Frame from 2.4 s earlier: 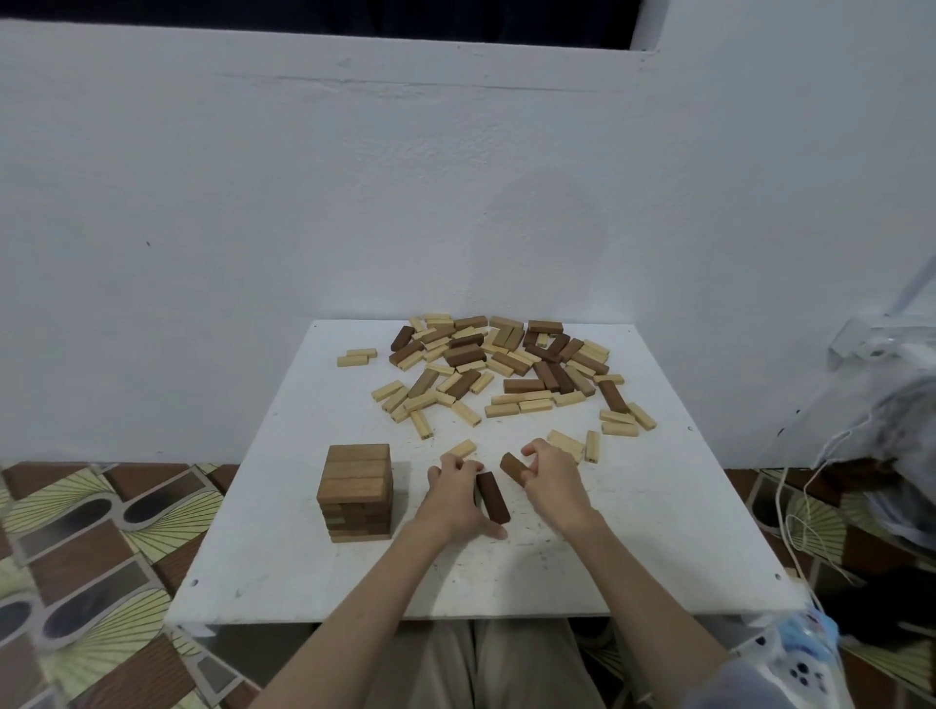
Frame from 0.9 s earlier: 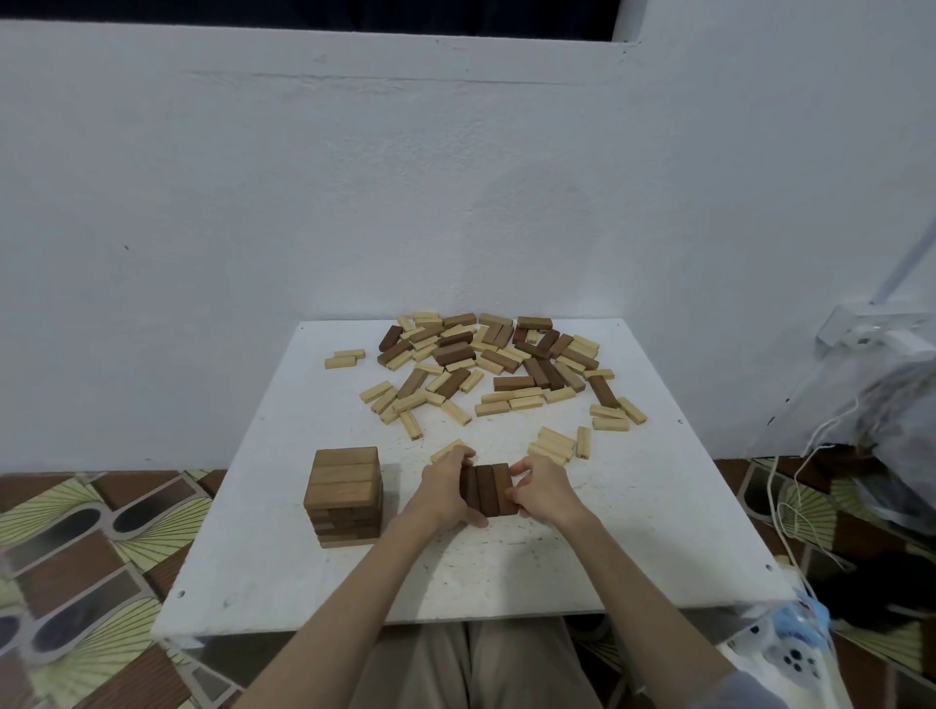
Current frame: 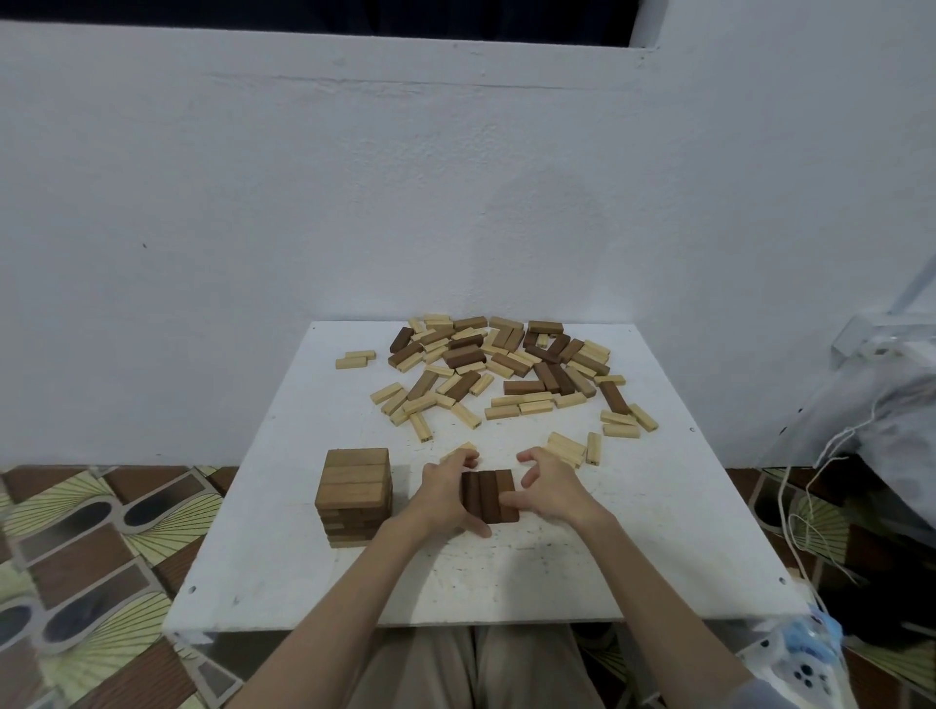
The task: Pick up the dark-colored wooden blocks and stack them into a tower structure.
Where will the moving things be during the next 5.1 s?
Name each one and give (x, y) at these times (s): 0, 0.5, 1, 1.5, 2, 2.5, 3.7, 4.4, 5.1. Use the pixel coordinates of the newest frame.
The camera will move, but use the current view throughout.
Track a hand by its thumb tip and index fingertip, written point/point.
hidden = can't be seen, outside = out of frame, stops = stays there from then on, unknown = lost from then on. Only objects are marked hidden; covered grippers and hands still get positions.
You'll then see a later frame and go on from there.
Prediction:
dark brown wooden block: (471, 494) (473, 494) (473, 493) (473, 492) (472, 492) (482, 482) (352, 447) (330, 466) (330, 467)
dark brown wooden block: (488, 496) (489, 495) (490, 496) (490, 495) (490, 496) (501, 485) (375, 450) (351, 468) (351, 469)
medium brown wooden block: (507, 494) (508, 494) (507, 493) (507, 492) (507, 492) (518, 482) (395, 447) (370, 465) (370, 467)
left hand: (494, 529)/(478, 454) (495, 529)/(484, 456) (494, 529)/(482, 453) (494, 526)/(482, 453) (494, 527)/(482, 451) (509, 517)/(493, 438) (373, 488)/(373, 396) (350, 501)/(351, 414) (350, 504)/(351, 411)
right hand: (500, 496)/(517, 457) (497, 534)/(497, 461) (496, 530)/(491, 458) (495, 527)/(490, 471) (493, 529)/(491, 471) (502, 520)/(501, 460) (371, 486)/(380, 411) (348, 503)/(360, 437) (345, 509)/(363, 419)

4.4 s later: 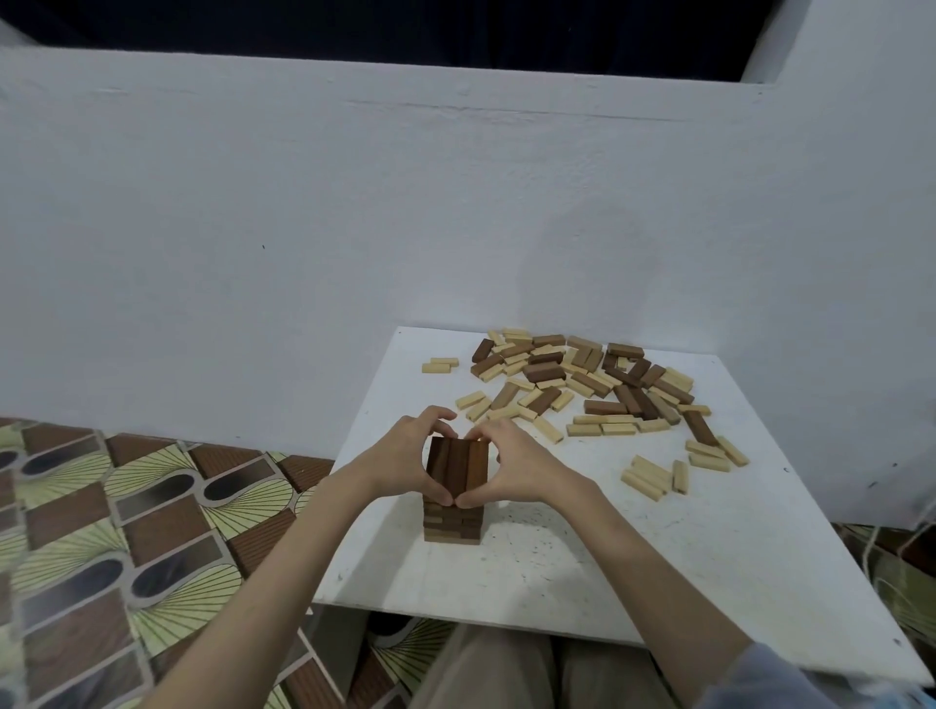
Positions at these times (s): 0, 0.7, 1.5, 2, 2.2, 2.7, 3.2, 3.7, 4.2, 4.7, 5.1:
left hand: (455, 498)/(456, 416) (455, 501)/(456, 413) (442, 509)/(450, 415) (444, 509)/(450, 414) (445, 506)/(452, 413) (449, 508)/(454, 413) (450, 509)/(456, 416) (454, 512)/(458, 412) (392, 413)/(420, 415) (396, 454)/(428, 445) (412, 463)/(457, 450)
right hand: (453, 499)/(461, 438) (452, 505)/(464, 422) (461, 507)/(472, 438) (457, 510)/(468, 440) (447, 509)/(458, 439) (448, 510)/(458, 445) (459, 515)/(472, 445) (462, 517)/(472, 441) (508, 411)/(507, 404) (492, 471)/(483, 445) (478, 478)/(489, 445)

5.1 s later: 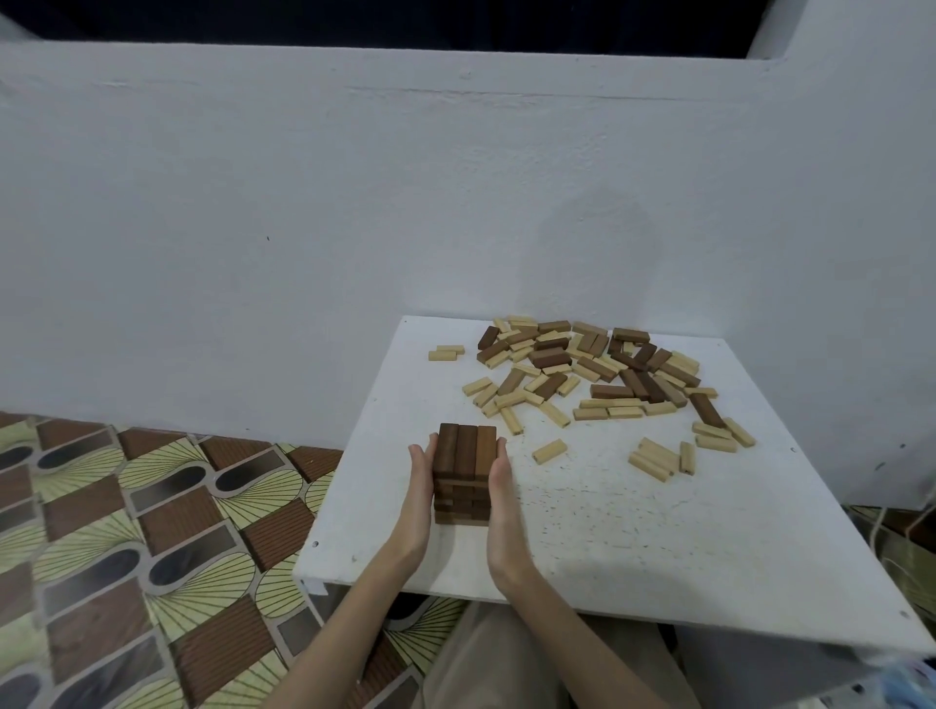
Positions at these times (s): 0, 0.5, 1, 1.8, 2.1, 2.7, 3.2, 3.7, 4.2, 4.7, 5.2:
reddish-brown wooden block: (611, 392) (611, 392) (611, 392) (611, 392) (611, 392) (619, 389) (617, 392) (610, 400) (583, 380) (576, 384) (579, 430)
brown wooden block: (706, 411) (706, 411) (706, 411) (706, 411) (706, 411) (706, 411) (704, 403) (706, 384) (679, 388) (685, 387) (648, 438)
grayish-brown wooden block: (670, 390) (670, 390) (670, 390) (670, 390) (670, 390) (670, 390) (670, 390) (670, 390) (667, 385) (666, 375) (617, 419)
left hand: (422, 446)/(466, 433) (423, 442)/(459, 428) (407, 432)/(428, 419) (593, 419)/(597, 406) (605, 453)/(608, 445) (614, 393)/(613, 382) (615, 388)/(606, 379) (599, 397)/(599, 374) (581, 388)/(573, 379) (576, 392)/(568, 387) (568, 434)/(571, 416)
right hand: (489, 456)/(497, 428) (493, 446)/(498, 423) (518, 427)/(517, 413) (632, 457)/(624, 445) (670, 482)/(664, 471) (652, 456)/(649, 442) (703, 405)/(710, 395) (699, 384)/(714, 377) (671, 392)/(686, 398) (665, 369)/(680, 401) (619, 425)/(631, 442)

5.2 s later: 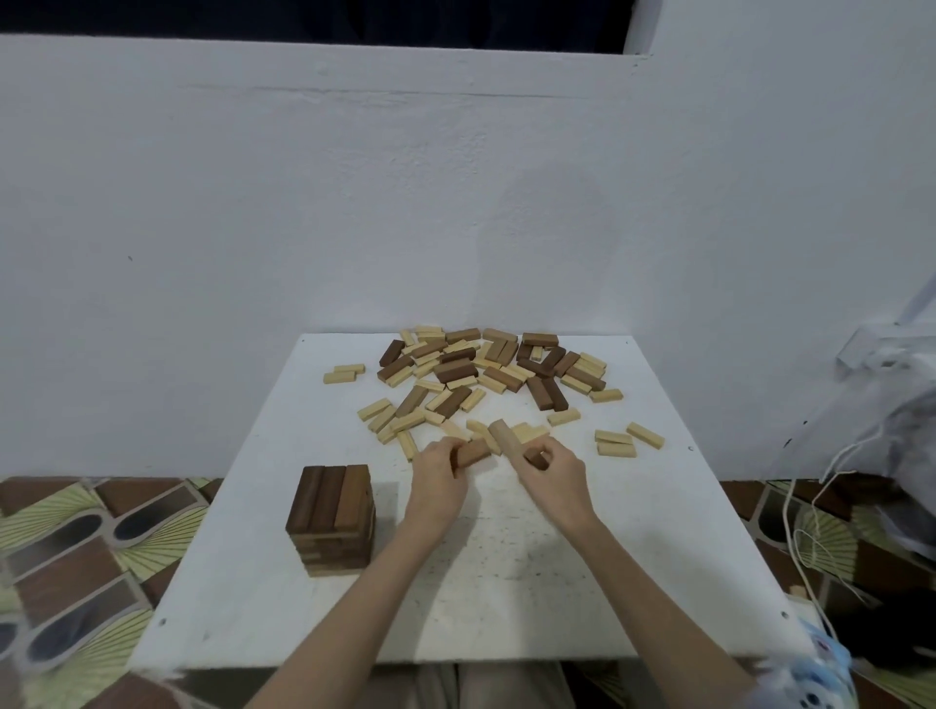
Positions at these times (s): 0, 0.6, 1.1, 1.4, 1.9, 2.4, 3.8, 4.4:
reddish-brown wooden block: (471, 453) (484, 534) (481, 528) (471, 523) (474, 524) (483, 518) (486, 511) (486, 510)
brown wooden block: (537, 458) (518, 510) (520, 502) (503, 532) (493, 538) (493, 534) (486, 528) (488, 527)
grayish-brown wooden block: (506, 440) (486, 507) (485, 508) (482, 503) (481, 503) (484, 499) stops
left hand: (457, 460)/(463, 439) (476, 547)/(461, 475) (474, 543)/(474, 483) (461, 545)/(459, 479) (461, 550)/(460, 484) (474, 551)/(452, 492) (467, 534)/(450, 496) (461, 521)/(449, 487)
right hand: (506, 447)/(520, 463) (509, 510)/(505, 496) (502, 517)/(505, 486) (508, 540)/(490, 521) (502, 551)/(493, 522) (501, 548)/(515, 498) (502, 528)/(521, 495) (515, 517)/(521, 486)

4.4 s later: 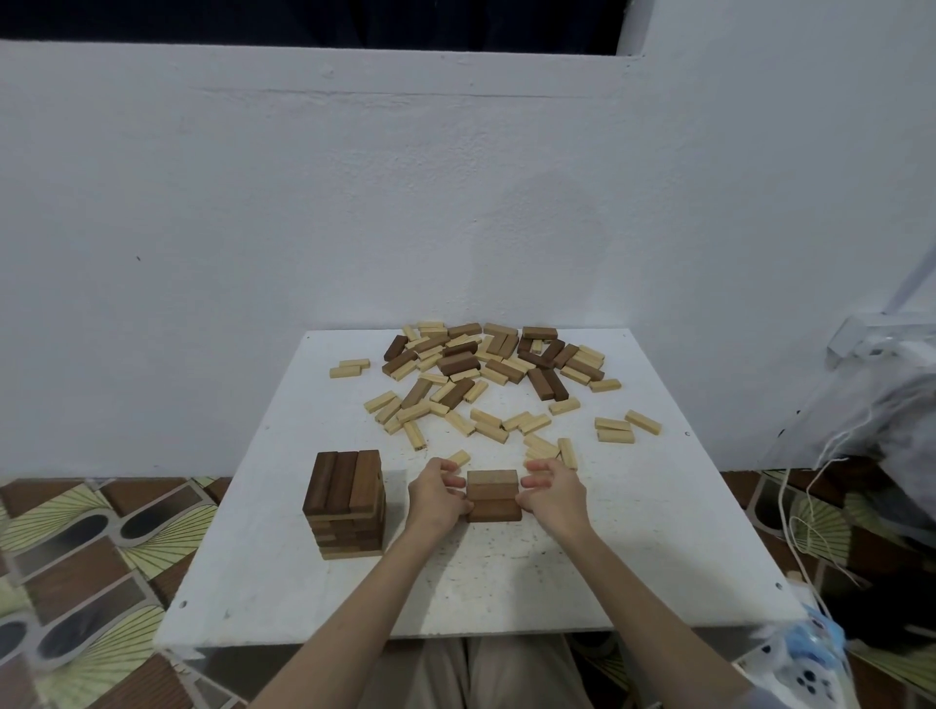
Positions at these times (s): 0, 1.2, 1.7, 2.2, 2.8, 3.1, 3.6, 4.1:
reddish-brown wooden block: (493, 493) (492, 493) (492, 492) (492, 493) (492, 493) (492, 489) (493, 469) (478, 437)
brown wooden block: (494, 510) (494, 510) (494, 511) (494, 510) (494, 511) (494, 508) (495, 489) (478, 457)
grayish-brown wooden block: (491, 477) (491, 477) (491, 478) (491, 477) (492, 477) (491, 473) (493, 453) (478, 420)
left hand: (468, 504)/(456, 473) (468, 505)/(457, 476) (468, 505)/(458, 475) (469, 505)/(459, 473) (468, 506)/(456, 471) (467, 506)/(454, 471) (468, 485)/(454, 449) (450, 453)/(434, 412)
right hand: (520, 499)/(525, 470) (518, 501)/(523, 474) (518, 501)/(521, 478) (516, 499)/(523, 475) (515, 501)/(523, 477) (515, 497)/(523, 472) (516, 478)/(526, 452) (502, 444)/(515, 420)

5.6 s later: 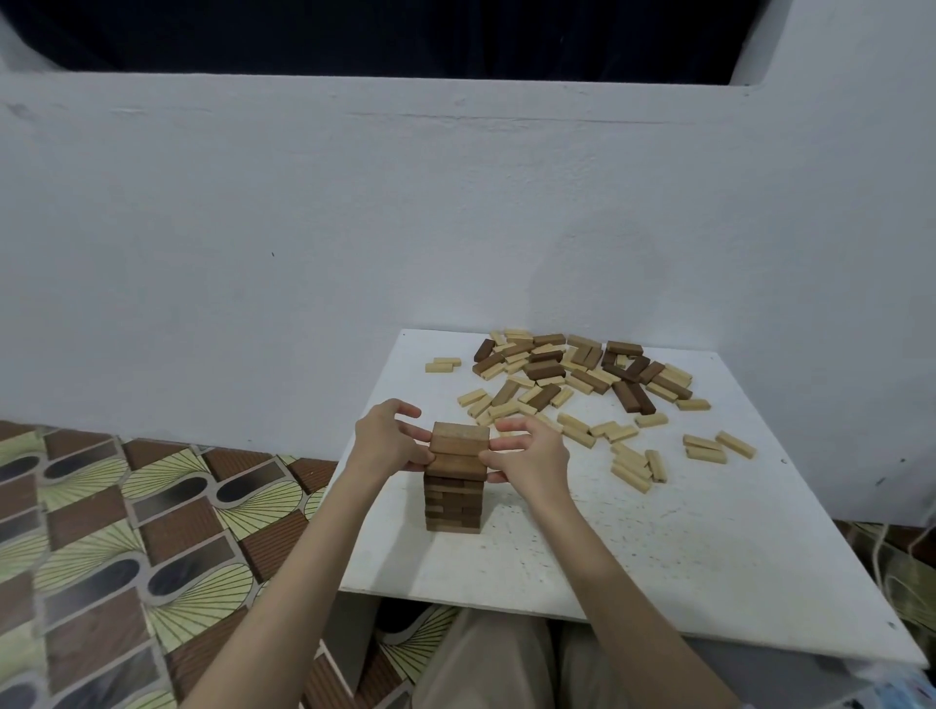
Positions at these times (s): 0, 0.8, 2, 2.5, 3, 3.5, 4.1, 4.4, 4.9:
left hand: (431, 463)/(421, 421) (430, 444)/(413, 420) (408, 432)/(436, 418) (413, 437)/(452, 430) (410, 438)/(442, 426) (413, 440)/(442, 423) (415, 441)/(445, 425) (452, 437)/(415, 375) (465, 506)/(463, 388)
right hand: (481, 455)/(495, 427) (486, 443)/(501, 423) (449, 497)/(497, 428) (444, 501)/(490, 430) (439, 498)/(492, 428) (435, 500)/(492, 429) (438, 504)/(492, 432) (466, 439)/(511, 354) (464, 505)/(463, 380)

